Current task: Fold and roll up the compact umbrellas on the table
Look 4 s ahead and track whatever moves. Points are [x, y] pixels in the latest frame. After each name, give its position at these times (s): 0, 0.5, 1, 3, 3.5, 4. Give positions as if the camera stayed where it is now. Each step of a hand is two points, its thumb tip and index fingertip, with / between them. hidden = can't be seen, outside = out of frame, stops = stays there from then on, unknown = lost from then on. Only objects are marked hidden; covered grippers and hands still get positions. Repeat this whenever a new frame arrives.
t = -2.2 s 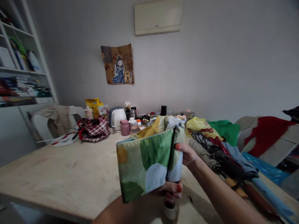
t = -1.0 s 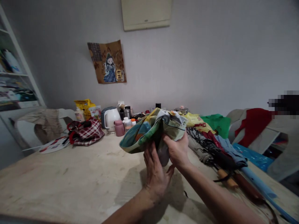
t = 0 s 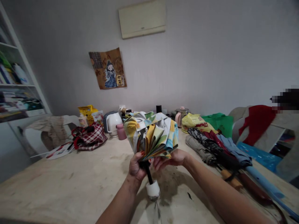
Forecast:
yellow, green and white patterned umbrella: [149, 142] [146, 141] [148, 140] [151, 146] [154, 148] [156, 149]
left hand: [144, 153]/[145, 152] [149, 152]/[148, 144] [154, 153]/[149, 143] unknown
right hand: [163, 157]/[157, 158] [148, 156]/[145, 157] [162, 142]/[164, 137] [172, 138]/[172, 137] [169, 146]/[168, 140] [168, 140]/[166, 143]

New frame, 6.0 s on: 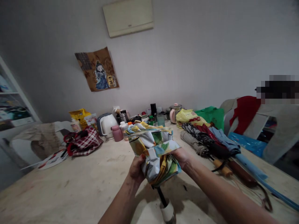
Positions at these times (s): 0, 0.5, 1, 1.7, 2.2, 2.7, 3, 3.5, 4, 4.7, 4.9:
yellow, green and white patterned umbrella: [155, 159] [156, 160] [154, 162] [156, 160] [155, 160] [158, 161] [157, 157] [162, 148] [147, 140] [142, 140] [144, 139]
left hand: [146, 155]/[148, 151] [147, 151]/[155, 152] [150, 161]/[155, 158] [163, 161]/[160, 149] [157, 164]/[160, 151] [157, 169]/[165, 170] [164, 164]/[164, 158] [172, 153]/[167, 146] [148, 143]/[153, 135] [148, 145]/[149, 136] [155, 142]/[151, 134]

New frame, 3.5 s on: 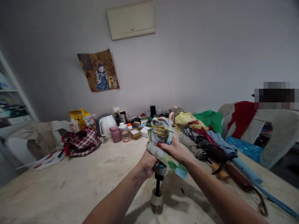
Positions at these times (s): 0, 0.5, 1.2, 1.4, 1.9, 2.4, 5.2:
yellow, green and white patterned umbrella: [160, 151] [146, 142] [141, 142] [143, 141] [137, 142] [141, 148] [166, 163]
left hand: [170, 156]/[165, 149] [147, 146]/[152, 137] [147, 147]/[148, 138] [154, 145]/[150, 137] [143, 150]/[146, 148] [141, 149]/[145, 145] [174, 183]/[175, 174]
right hand: [159, 144]/[157, 136] [149, 158]/[149, 150] [147, 168]/[149, 166] [149, 163]/[149, 158] [144, 172]/[149, 176] [143, 177]/[148, 175] [162, 153]/[158, 143]

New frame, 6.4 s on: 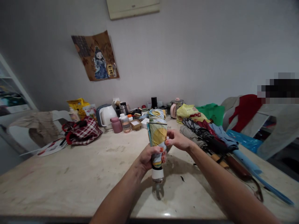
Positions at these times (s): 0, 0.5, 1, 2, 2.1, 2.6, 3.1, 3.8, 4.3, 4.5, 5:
yellow, green and white patterned umbrella: [158, 143] [159, 149] [158, 136] [152, 140] [152, 140] [159, 151] [156, 140] [157, 142] [157, 144] [159, 147] [157, 141]
left hand: [161, 152]/[164, 148] [157, 162]/[165, 159] [167, 146]/[161, 136] [159, 145]/[156, 141] [159, 145]/[156, 141] [157, 157]/[168, 154] [163, 150]/[160, 143] [159, 153]/[164, 145] [165, 150]/[161, 140] [165, 155]/[164, 147] [163, 150]/[159, 141]
right hand: [166, 143]/[163, 139] [166, 147]/[159, 140] [159, 140]/[158, 135] [164, 134]/[170, 136] [163, 134]/[169, 136] [165, 147]/[161, 142] [159, 139]/[159, 134] [164, 140]/[163, 137] [158, 141]/[160, 139] [159, 145]/[160, 142] [157, 136]/[160, 137]

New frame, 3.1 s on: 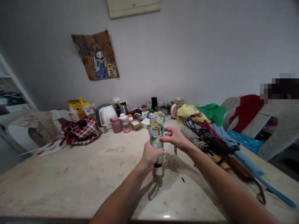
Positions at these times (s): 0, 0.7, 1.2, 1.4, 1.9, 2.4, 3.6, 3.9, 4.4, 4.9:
yellow, green and white patterned umbrella: [157, 141] [157, 143] [157, 145] [159, 148] [158, 142] [156, 143] [154, 141] [154, 141] [149, 134] [178, 140]
left hand: [164, 151]/[161, 143] [160, 154]/[165, 145] [166, 151]/[162, 141] [166, 157]/[164, 147] [164, 151]/[159, 142] [161, 150]/[160, 143] [158, 149]/[159, 143] [158, 149]/[160, 143] [156, 138]/[155, 137] [162, 145]/[161, 142]
right hand: [159, 139]/[159, 134] [164, 141]/[163, 138] [159, 142]/[161, 140] [160, 146]/[161, 143] [157, 137]/[160, 137] [161, 136]/[164, 139] [161, 137]/[165, 139] [159, 136]/[164, 139] [152, 156]/[152, 139] [180, 147]/[178, 142]

